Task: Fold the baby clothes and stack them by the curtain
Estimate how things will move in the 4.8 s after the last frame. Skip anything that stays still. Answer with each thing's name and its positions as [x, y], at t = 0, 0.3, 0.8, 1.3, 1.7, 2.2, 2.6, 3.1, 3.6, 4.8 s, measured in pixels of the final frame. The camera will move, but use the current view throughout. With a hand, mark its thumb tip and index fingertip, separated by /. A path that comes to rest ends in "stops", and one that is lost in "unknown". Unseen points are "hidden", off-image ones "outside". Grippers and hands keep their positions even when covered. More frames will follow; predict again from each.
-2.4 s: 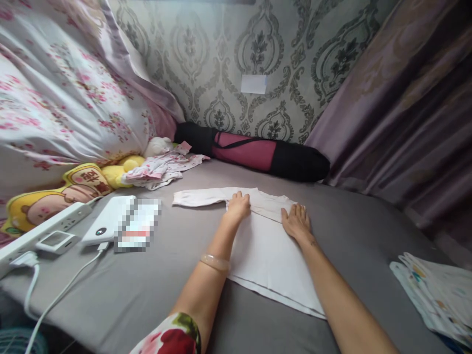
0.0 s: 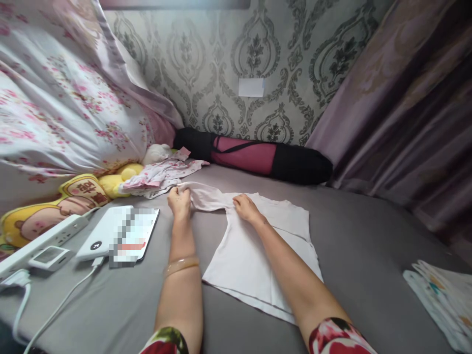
white long-sleeved baby shirt: [260, 251] [259, 250] [260, 248] [267, 254] [263, 252] [266, 254] [266, 253] [270, 255] stops
left hand: [188, 189]/[186, 188] [187, 180]/[183, 180] [205, 173]/[202, 174] [251, 177]/[249, 181] [235, 177]/[238, 180] [239, 208]/[242, 196] [237, 210]/[241, 198] [251, 208]/[255, 198] unknown
right hand: [235, 201]/[231, 201] [228, 208]/[233, 200] [218, 211]/[232, 194] [274, 198]/[259, 204] [289, 197]/[265, 203] [283, 209]/[280, 199] [288, 214]/[288, 209] [269, 207]/[268, 197] [257, 215]/[255, 204] [270, 213]/[279, 206]

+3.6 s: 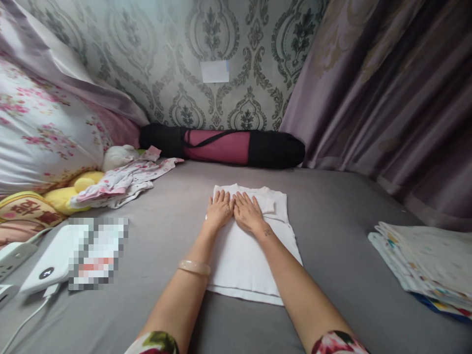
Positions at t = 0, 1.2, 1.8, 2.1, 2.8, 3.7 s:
right hand: [236, 206]/[233, 195] [250, 202]/[258, 193] unknown

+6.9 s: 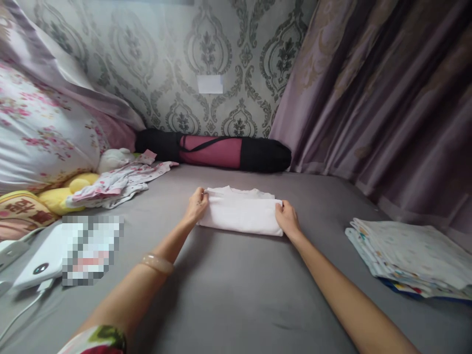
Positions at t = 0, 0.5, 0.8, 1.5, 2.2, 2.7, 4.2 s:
left hand: [206, 194]/[208, 194] [212, 186]/[213, 186] [212, 188]/[211, 188] [207, 211]/[198, 218] [223, 203]/[223, 197] [237, 202]/[236, 193] [233, 201]/[231, 194]
right hand: [278, 204]/[276, 205] [273, 196]/[274, 197] [273, 196]/[275, 198] [275, 216]/[279, 227] [260, 204]/[258, 200] [240, 203]/[239, 194] [236, 203]/[236, 195]

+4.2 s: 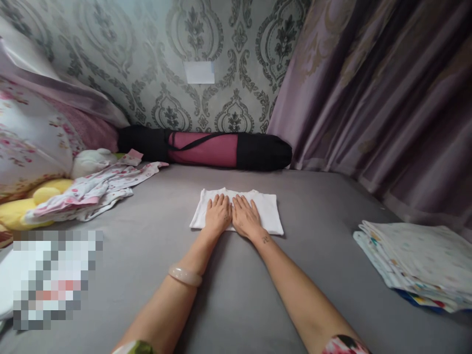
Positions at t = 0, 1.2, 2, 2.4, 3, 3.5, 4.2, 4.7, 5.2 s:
left hand: [229, 205]/[227, 197] [226, 202]/[220, 194] [220, 200]/[212, 194] [218, 199]/[212, 193] [219, 198]/[213, 192] [219, 201]/[217, 198] [203, 200]/[206, 195] [198, 195]/[200, 191] [190, 192]/[194, 189]
right hand: [233, 208]/[233, 199] [248, 205]/[254, 195] [258, 203]/[264, 195] [260, 202]/[266, 195] [252, 202]/[257, 193] [243, 206]/[246, 196] [223, 205]/[227, 195] [207, 203]/[213, 193] [202, 203]/[207, 193]

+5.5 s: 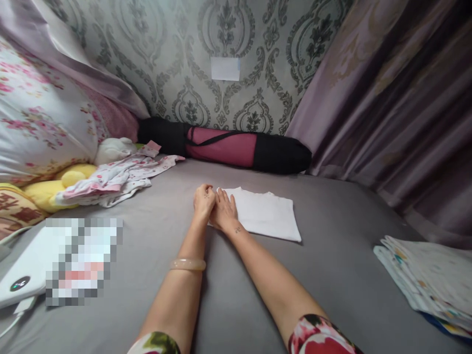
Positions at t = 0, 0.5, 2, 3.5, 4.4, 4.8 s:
white long-sleeved baby shirt: [255, 213] [258, 214] [252, 213] [252, 211] [277, 199] [264, 240]
left hand: [210, 189]/[213, 187] [226, 191]/[229, 188] [238, 200]/[233, 194] [227, 194]/[227, 191] [235, 184]/[233, 181] [216, 244]/[224, 242]
right hand: [212, 207]/[215, 192] [234, 210]/[237, 198] [272, 203]/[277, 197] [285, 203]/[282, 198] [326, 204]/[320, 196] [318, 262]/[308, 257]

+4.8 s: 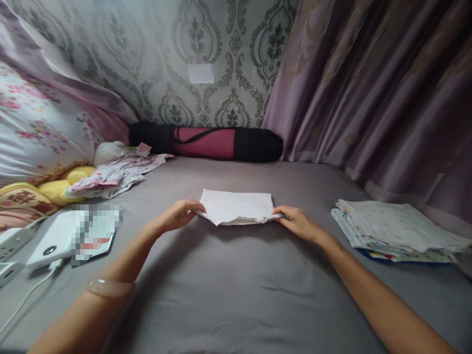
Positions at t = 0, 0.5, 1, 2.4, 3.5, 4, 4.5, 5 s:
left hand: [199, 213]/[206, 213] [195, 220]/[202, 222] [234, 205]/[233, 196] [227, 203]/[225, 196] [219, 200]/[217, 193] [218, 201]/[215, 195] stops
right hand: [278, 218]/[272, 217] [282, 226]/[271, 228] [237, 206]/[235, 196] [231, 206]/[230, 196] [258, 202]/[260, 193] [259, 203]/[261, 195] [256, 204]/[257, 195] [237, 207]/[239, 196]

